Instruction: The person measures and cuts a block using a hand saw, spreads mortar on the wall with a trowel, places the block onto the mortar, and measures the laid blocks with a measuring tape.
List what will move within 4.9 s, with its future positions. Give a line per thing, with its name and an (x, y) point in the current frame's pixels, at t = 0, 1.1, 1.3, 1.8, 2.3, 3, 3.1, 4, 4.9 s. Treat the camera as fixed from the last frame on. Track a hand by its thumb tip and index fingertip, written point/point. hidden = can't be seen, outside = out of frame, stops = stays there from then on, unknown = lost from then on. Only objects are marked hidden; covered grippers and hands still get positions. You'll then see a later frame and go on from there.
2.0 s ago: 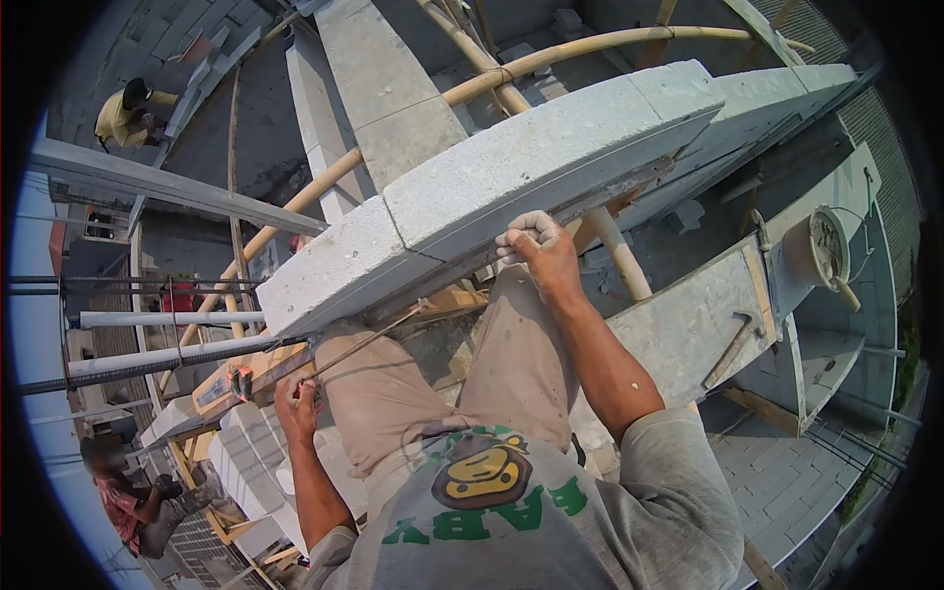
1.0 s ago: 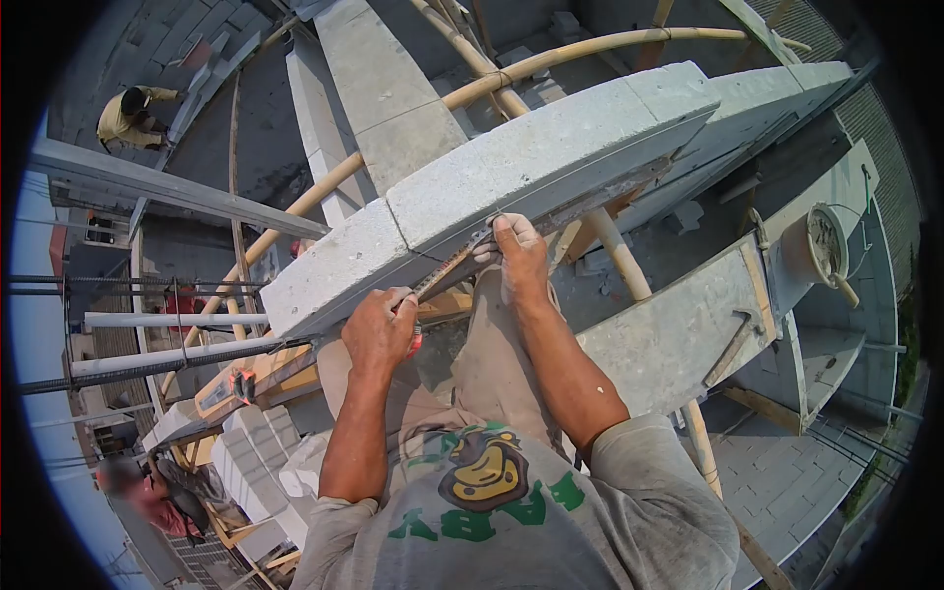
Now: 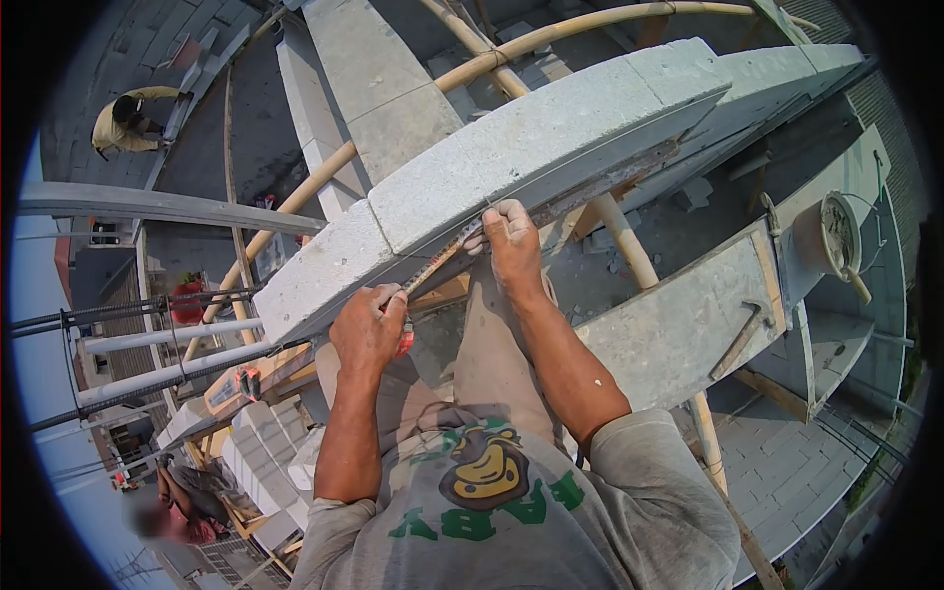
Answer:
red tape measure: (403, 341) (414, 345) (418, 340) (414, 337) (414, 334) (413, 338) (412, 337) (424, 338) (414, 334)
left hand: (400, 297)/(395, 290) (411, 299)/(405, 295) (415, 297)/(411, 293) (408, 297)/(404, 291) (410, 294)/(404, 288) (406, 294)/(399, 285) (406, 293)/(400, 284) (427, 295)/(424, 294) (410, 291)/(406, 284)

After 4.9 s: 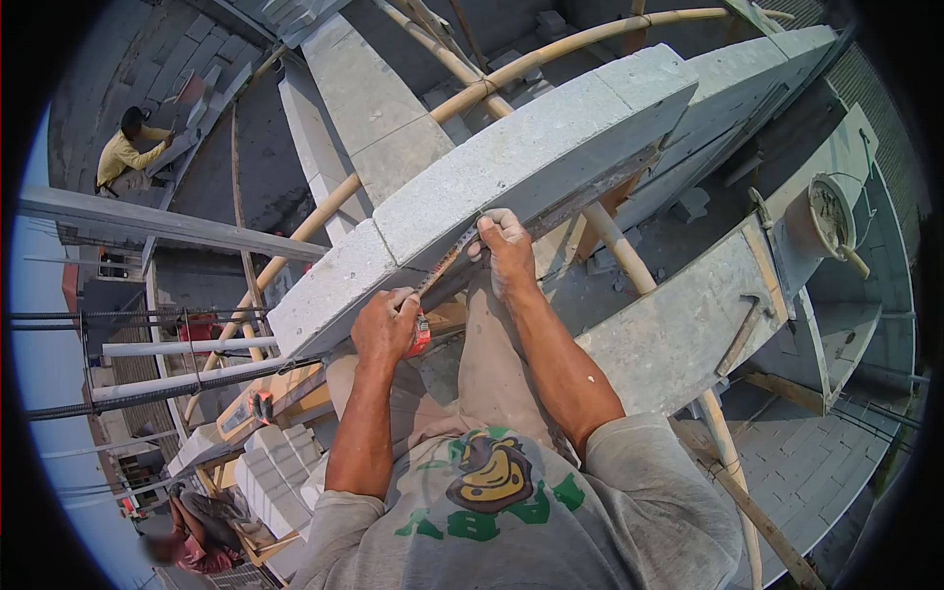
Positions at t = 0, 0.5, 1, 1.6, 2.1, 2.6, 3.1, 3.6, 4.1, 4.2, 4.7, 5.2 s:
red tape measure: (419, 338) (417, 335) (438, 349) (435, 424) (427, 421) (373, 404) (386, 408) (350, 437) (336, 430) (340, 428) (335, 430) (349, 413)
left hand: (414, 298)/(410, 293) (413, 297)/(409, 293) (439, 310)/(438, 308) (450, 389)/(453, 396) (438, 412)/(426, 379) (352, 388)/(374, 370) (389, 413)/(383, 377) (330, 421)/(351, 408) (313, 424)/(329, 408) (316, 425)/(332, 409) (314, 426)/(325, 409) (333, 410)/(349, 390)
right hand: (481, 217)/(477, 220) (479, 219)/(476, 221) (506, 245)/(503, 247) (453, 350)/(456, 344) (418, 399)/(422, 380) (378, 407)/(381, 378) (384, 396)/(394, 391) (328, 407)/(338, 402) (346, 432)/(337, 413) (348, 425)/(345, 406) (344, 429)/(341, 403) (350, 439)/(345, 387)

